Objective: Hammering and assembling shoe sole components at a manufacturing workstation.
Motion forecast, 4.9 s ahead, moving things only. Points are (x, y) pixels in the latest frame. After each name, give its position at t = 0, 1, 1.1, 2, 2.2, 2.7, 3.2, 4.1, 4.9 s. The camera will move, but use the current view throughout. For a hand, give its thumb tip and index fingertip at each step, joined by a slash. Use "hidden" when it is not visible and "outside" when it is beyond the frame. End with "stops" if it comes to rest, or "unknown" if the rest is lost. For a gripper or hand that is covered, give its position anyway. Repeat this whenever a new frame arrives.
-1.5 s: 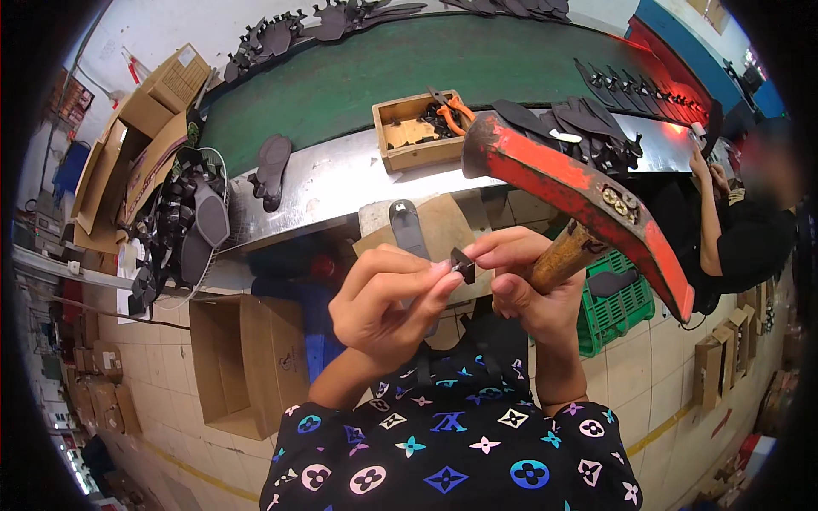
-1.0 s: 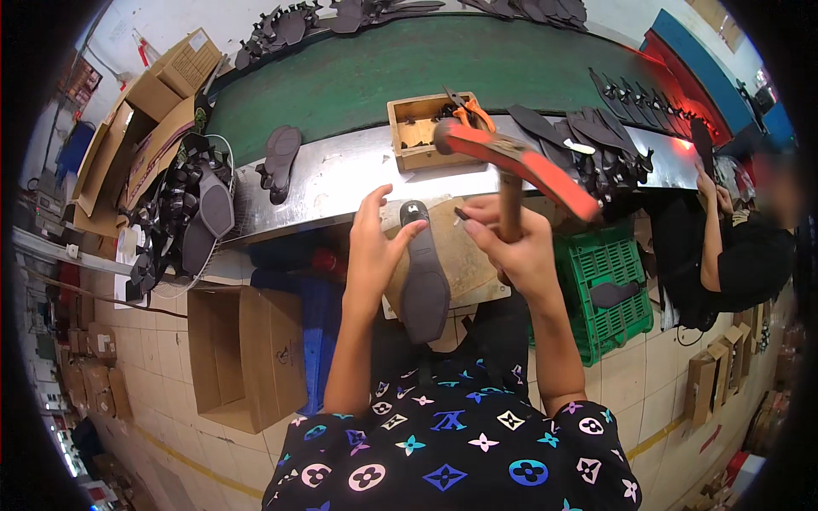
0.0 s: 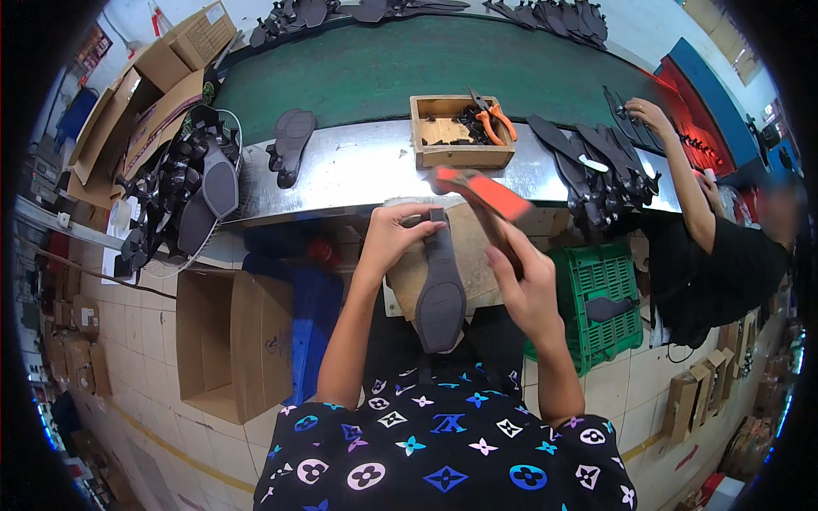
red-headed hammer with wooden handle: (484, 208) (542, 212) (526, 219) (448, 273) (448, 273) (448, 273) (448, 273) (436, 274) (546, 272)
dark gray heeled shoe sole: (440, 284) (447, 295) (467, 343) (474, 424) (485, 426) (503, 420) (444, 324) (314, 134) (314, 134)
dark gray heeled shoe sole: hidden hidden hidden hidden hidden hidden hidden (381, 234) (454, 279)
small black heel tip: (437, 216) (442, 232) (463, 273) (495, 370) (505, 376) (523, 365) hidden hidden hidden
tan square work pad: (447, 262) (447, 262) (447, 262) (447, 262) (447, 262) (447, 262) (447, 262) (447, 262) (424, 242)
left hand: (435, 226)/(435, 206) (434, 244)/(433, 227) (460, 291)/(458, 283) (494, 395)/(503, 404) (500, 392)/(511, 377) (523, 380)/(521, 404) (429, 244)/(431, 254) (368, 211)/(354, 191) (415, 236)/(408, 217)
right hand: (486, 260)/(489, 228) (526, 261)/(530, 233) (520, 253)/(524, 222) (520, 363)/(475, 376) (493, 388)/(472, 364) (567, 355)/(512, 356) (543, 266)/(530, 248) (457, 290)/(488, 229) (526, 290)/(537, 280)

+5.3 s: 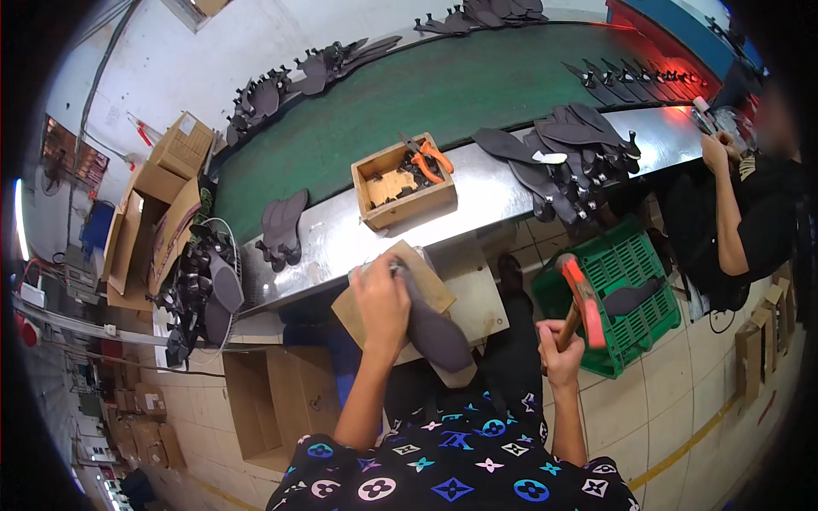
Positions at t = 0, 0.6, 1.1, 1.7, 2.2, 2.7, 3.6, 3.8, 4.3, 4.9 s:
red-headed hammer with wooden handle: (576, 310) (595, 322) (570, 279) (547, 291) (497, 284) (410, 228) (384, 247) (388, 245) (410, 228) (418, 273)
dark gray heeled shoe sole: (429, 322) (420, 298) (420, 298) (420, 298) (420, 298) (432, 305) (428, 322) (427, 320) stops
small black heel tip: hidden hidden hidden (411, 347) (403, 335) hidden hidden hidden (388, 269) (390, 277)
left hand: (403, 278)/(392, 258) (403, 188)/(400, 188) (384, 178)/(383, 171) (400, 353)/(383, 356) (405, 346)/(388, 336) (385, 269)/(377, 262) (389, 279)/(384, 264) (392, 277)/(384, 266) (386, 279)/(383, 260) (408, 292)/(347, 247)
right hand: (544, 328)/(541, 327) (552, 324)/(540, 317) (517, 292)/(508, 272) (417, 363)/(410, 339) (406, 350)/(406, 326) (389, 258)/(392, 246) (395, 270)/(388, 258) (389, 267)/(386, 253) (400, 281)/(396, 256) (410, 314)/(403, 292)

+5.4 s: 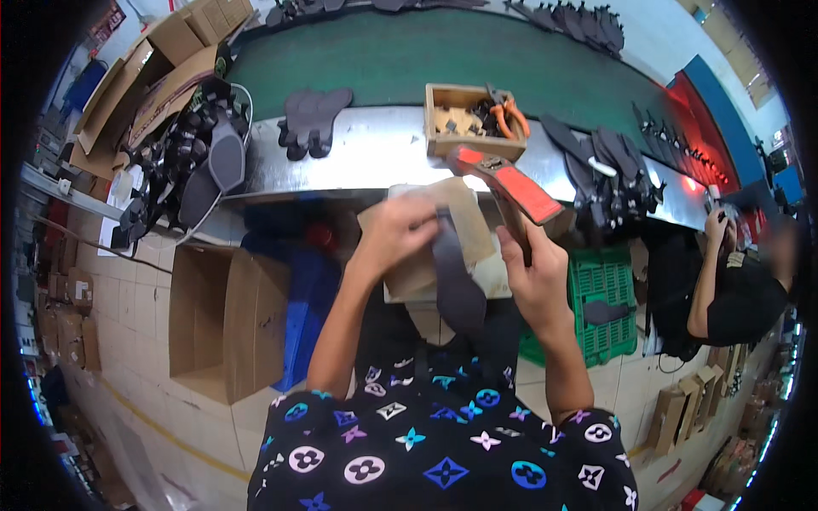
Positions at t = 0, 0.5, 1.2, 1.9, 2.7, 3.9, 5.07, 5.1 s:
red-headed hammer with wooden handle: (507, 202) (448, 245) (448, 245) (448, 245) (586, 323) (460, 155) (514, 209) (521, 223)
dark gray heeled shoe sole: (455, 275) (472, 397) (424, 241) (339, 101) stops
dark gray heeled shoe sole: hidden hidden hidden (420, 208) (407, 241) (435, 266) stops
small black heel tip: (442, 212) (501, 345) (351, 165) (383, 114) stops
small black heel tip: hidden hidden hidden hidden hidden (453, 189) (434, 296) (434, 296)
left hand: (440, 228)/(434, 219) (486, 367)/(498, 372) (372, 176)/(374, 176) (441, 177)/(436, 146) (469, 122)/(469, 111) (452, 201)/(445, 186) (442, 198)/(438, 180) (437, 195)/(431, 175)
right hand: (502, 240)/(505, 214) (502, 364)/(481, 324) (540, 203)/(551, 174) (475, 267)/(468, 185) (559, 324)/(557, 338) (459, 191)/(459, 183) (501, 227)/(509, 207) (503, 232)/(511, 213)

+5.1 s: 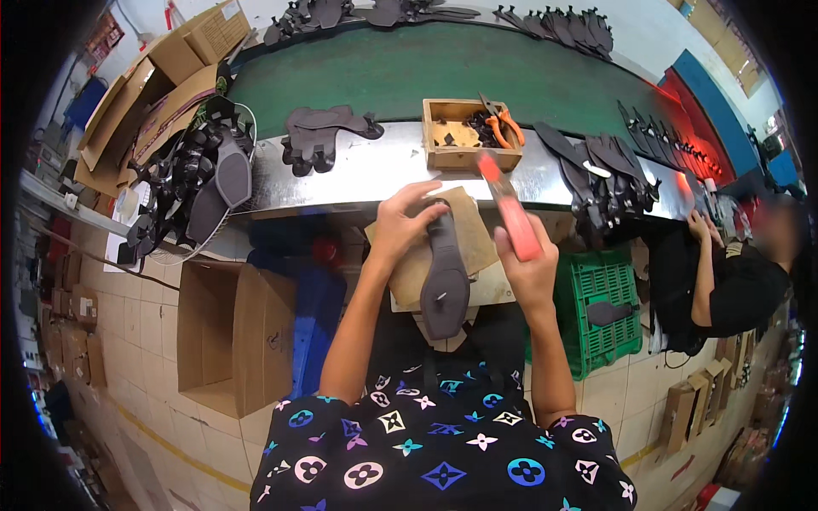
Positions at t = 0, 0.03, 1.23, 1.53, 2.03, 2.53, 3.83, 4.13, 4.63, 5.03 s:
red-headed hammer with wooden handle: (510, 215) (518, 228) (507, 223) (457, 183) (438, 196) (472, 215) (455, 253) stops
dark gray heeled shoe sole: (444, 273) (443, 274) (449, 273) (445, 279) (445, 281) (444, 277) (453, 384) (476, 408) (490, 419) (475, 404)
small black heel tip: (440, 300) (440, 300) (467, 232) (442, 205) (442, 208) (443, 211) (469, 320) (493, 347) (501, 352) (495, 338)
left hand: (440, 208)/(436, 191) (436, 206)/(429, 186) (441, 235)/(435, 225) (440, 217)/(438, 199) (439, 216)/(439, 199) (444, 217)/(440, 191) (468, 341)/(476, 353) (491, 365)/(508, 380) (498, 370)/(509, 395) (492, 357)/(503, 379)
right hand: (498, 233)/(505, 213) (501, 238)/(508, 219) (471, 245)/(474, 232) (452, 206)/(454, 198) (457, 213)/(456, 196) (484, 251)/(486, 220) (488, 326)/(465, 302) (524, 355)/(477, 349) (530, 331)/(484, 359) (529, 322)/(475, 345)

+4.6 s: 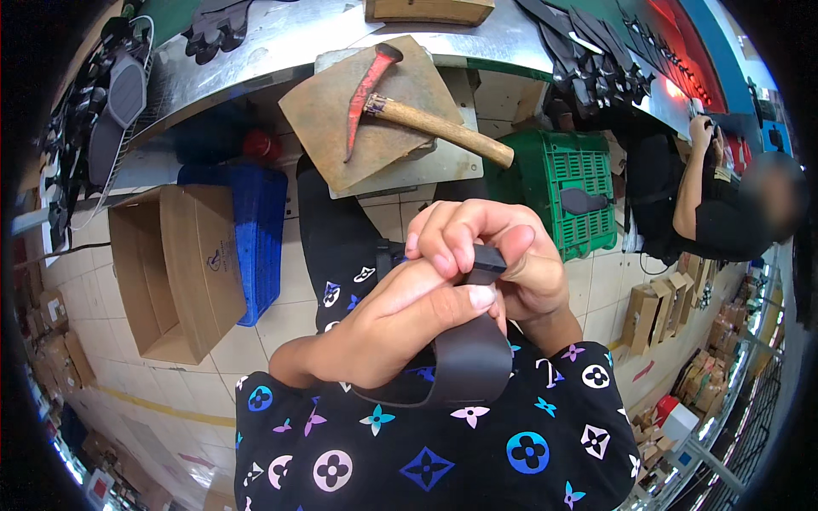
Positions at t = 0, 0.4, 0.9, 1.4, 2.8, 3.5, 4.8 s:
red-headed hammer with wooden handle: (405, 115) (405, 115) (405, 115) (405, 115) (554, 261) (569, 223) (574, 246)
dark gray heeled shoe sole: (470, 351) (449, 331) (296, 41) hidden hidden hidden hidden
dark gray heeled shoe sole: hidden hidden hidden hidden (613, 46) (536, 34) (449, 121)
dark gray heeled shoe sole: (552, 32) (552, 32) (552, 32) outside outside stops
small black heel tip: (487, 259) (474, 235) (149, 66) hidden hidden hidden hidden
left hand: (483, 287)/(497, 321) (471, 265)/(488, 296) (167, 52)/(186, 47) (424, 29)/outside (621, 76)/(601, 48) outside outside
right hand: (538, 227)/(458, 266) (533, 211)/(441, 245) (550, 106)/(540, 97) outside (519, 266)/(522, 276) (529, 232)/(534, 244) (535, 249)/(538, 262)

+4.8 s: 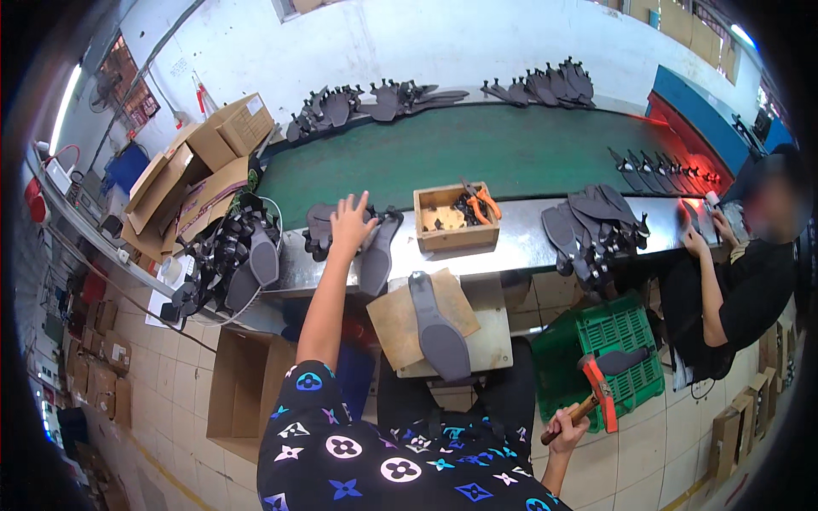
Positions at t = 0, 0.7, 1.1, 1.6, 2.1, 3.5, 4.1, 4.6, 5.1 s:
red-headed hammer with wooden handle: (592, 400) (581, 392) (577, 395) (560, 373) (541, 294) (426, 272) (478, 277) (455, 295) (429, 320)
dark gray heeled shoe sole: (437, 328) (437, 328) (437, 328) (437, 328) (437, 328) (449, 340) (448, 334) (447, 344) (444, 422)
small black heel tip: hidden hidden hidden hidden (468, 292) hidden (429, 280) (438, 313) (453, 365)
left hand: (375, 220)/(365, 193) (329, 220)/(324, 219) (310, 230)/(309, 231) (443, 213)/(441, 212) (459, 300)/(465, 273) (427, 289)/(422, 274) (436, 299)/(406, 256) (426, 300)/(423, 282) (451, 387)/(459, 392)
right hand: (561, 411)/(565, 421) (554, 405)/(558, 416) (545, 408)/(551, 417) (539, 371)/(540, 383) (484, 303)/(483, 286) (443, 282)/(441, 274) (460, 303)/(458, 274) (464, 314)/(462, 298) (449, 339)/(442, 319)

